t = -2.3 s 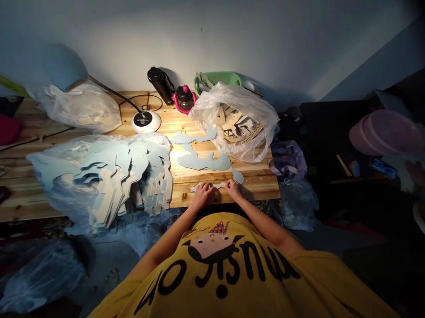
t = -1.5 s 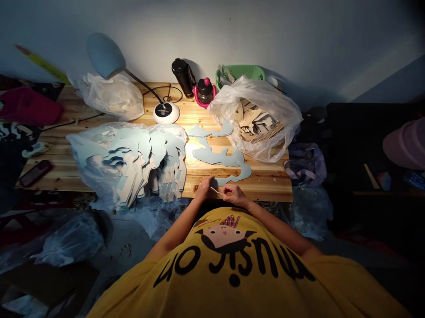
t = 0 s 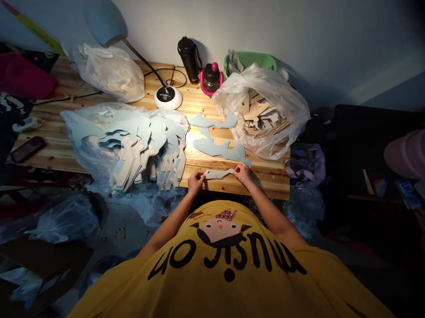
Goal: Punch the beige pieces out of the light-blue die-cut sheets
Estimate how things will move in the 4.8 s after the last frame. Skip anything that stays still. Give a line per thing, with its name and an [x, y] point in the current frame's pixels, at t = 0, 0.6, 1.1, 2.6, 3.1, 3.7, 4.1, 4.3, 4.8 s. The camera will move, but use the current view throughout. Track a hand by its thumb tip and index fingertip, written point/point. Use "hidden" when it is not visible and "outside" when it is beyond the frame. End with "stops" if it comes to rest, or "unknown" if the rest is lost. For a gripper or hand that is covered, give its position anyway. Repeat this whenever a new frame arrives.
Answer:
curved light-blue die-cut sheet: [218, 149] [218, 149] [218, 149] [218, 149] [220, 148] [232, 167] stops
narrow beige die-cut piece: hidden hidden hidden [252, 127] [243, 150] [229, 169] [228, 170] [230, 172] [226, 179]
right hand: [235, 171]/[236, 172] [236, 171]/[237, 172] [236, 171]/[235, 172] [248, 132]/[247, 132] [246, 149]/[241, 148] [230, 172]/[237, 160] [235, 170]/[234, 172] [230, 175]/[233, 178] [230, 176]/[234, 181]

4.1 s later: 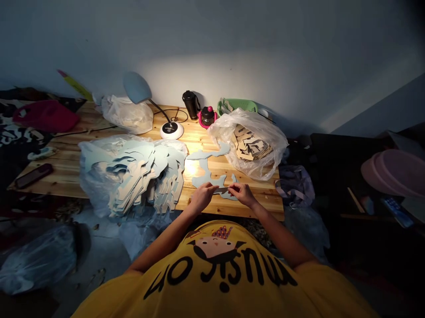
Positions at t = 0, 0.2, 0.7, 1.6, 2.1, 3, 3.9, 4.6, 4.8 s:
narrow beige die-cut piece: [222, 190] [223, 191] [220, 197] [215, 190] [214, 195] [211, 190] [208, 193] [213, 203] [214, 196]
left hand: [215, 189]/[220, 187] [218, 195]/[224, 189] [217, 202]/[215, 202] [204, 185]/[201, 185] [200, 186]/[197, 187] [220, 200]/[223, 197] [204, 187]/[203, 190] [213, 194]/[212, 196] [205, 192]/[205, 195]
right hand: [228, 189]/[227, 191] [223, 194]/[226, 197] [223, 195]/[227, 199] [226, 197]/[227, 197] [226, 203]/[228, 203] [221, 195]/[222, 200] unknown

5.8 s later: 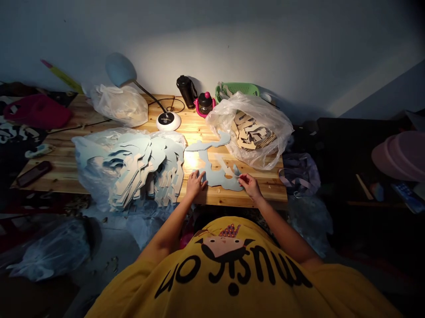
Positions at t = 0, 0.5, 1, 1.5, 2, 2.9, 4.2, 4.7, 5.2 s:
curved light-blue die-cut sheet: [218, 178] [216, 180] [216, 180] [216, 180] [216, 180] [216, 180] [216, 180] [216, 180] [208, 184]
narrow beige die-cut piece: [234, 173] [218, 191] [213, 190] [212, 190] [213, 190] [220, 189] [216, 190] [213, 190] [203, 187]
left hand: [208, 182]/[204, 175] [204, 188]/[204, 190] [196, 191]/[195, 190] [196, 191]/[195, 191] [196, 190]/[196, 191] [211, 195]/[216, 189] [208, 196]/[208, 185] [202, 193]/[197, 189] [203, 189]/[200, 192]
right hand: [238, 179]/[239, 179] [233, 193]/[232, 191] [229, 189]/[229, 186] [228, 188]/[226, 188] [229, 188]/[227, 188] [229, 188]/[225, 188] [232, 201]/[227, 191] [230, 196]/[224, 189] [198, 167]/[196, 167]

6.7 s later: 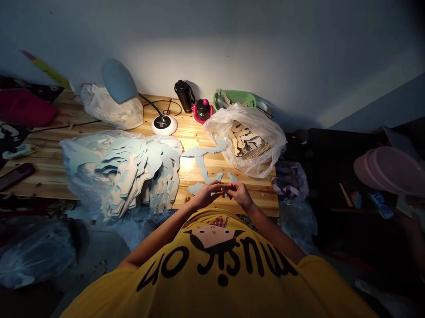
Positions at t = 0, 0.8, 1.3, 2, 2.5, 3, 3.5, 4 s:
narrow beige die-cut piece: [224, 187] [213, 191] [209, 194] [207, 194] [207, 193] [208, 193] [222, 192] [220, 191]
left hand: [223, 193]/[229, 188] [200, 195]/[202, 193] [196, 194]/[193, 195] [193, 193]/[192, 194] [192, 192]/[192, 194] [194, 192]/[193, 190] [213, 196]/[214, 193] [214, 195]/[214, 193]
right hand: [223, 189]/[227, 193] [228, 193]/[231, 186] [223, 193]/[225, 196] [222, 193]/[224, 195] [222, 193]/[223, 195] [222, 193]/[223, 195] [233, 192]/[235, 193] [229, 195]/[228, 193]

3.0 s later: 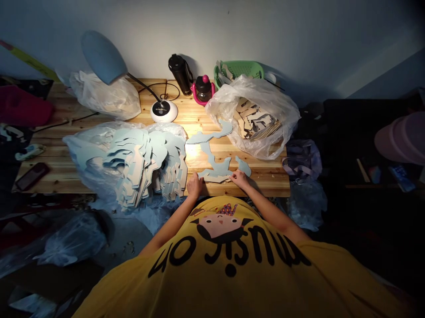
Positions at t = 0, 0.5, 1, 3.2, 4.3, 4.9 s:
narrow beige die-cut piece: [216, 178] [231, 176] [229, 175] [222, 180] stops
left hand: [203, 178]/[201, 177] [222, 181]/[223, 177] [223, 179]/[223, 178] unknown
right hand: [231, 177]/[232, 179] [242, 175]/[245, 177] [238, 178]/[237, 177] stops

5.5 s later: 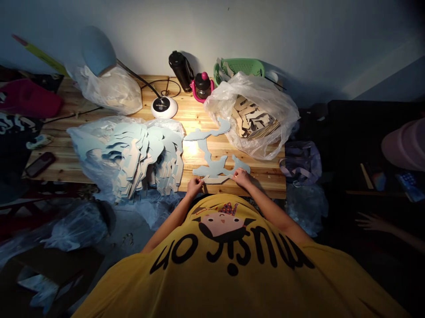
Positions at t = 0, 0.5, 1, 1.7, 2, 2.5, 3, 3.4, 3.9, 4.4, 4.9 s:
narrow beige die-cut piece: [216, 179] [216, 179] [216, 180] [215, 180] [213, 180] [205, 176] [124, 160] stops
narrow beige die-cut piece: hidden hidden hidden hidden hidden hidden [246, 128] [243, 128] [243, 148] [233, 160] [229, 163]
left hand: [203, 182]/[201, 184] [202, 182]/[201, 184] [202, 182]/[201, 182] [210, 179]/[205, 183] [205, 174]/[201, 183] [186, 170]/[185, 176] [131, 169]/[118, 166] [192, 162]/[191, 158] [238, 156]/[236, 155] [235, 154]/[228, 157] [227, 169]/[231, 165]
right hand: [233, 177]/[235, 178] [233, 177]/[235, 178] [234, 176]/[235, 178] [222, 179]/[225, 179] [224, 174]/[228, 180] [231, 171]/[225, 167] [241, 136]/[241, 136] [244, 137]/[242, 140] [250, 148]/[249, 159] [236, 166]/[234, 162] [228, 165]/[232, 171]

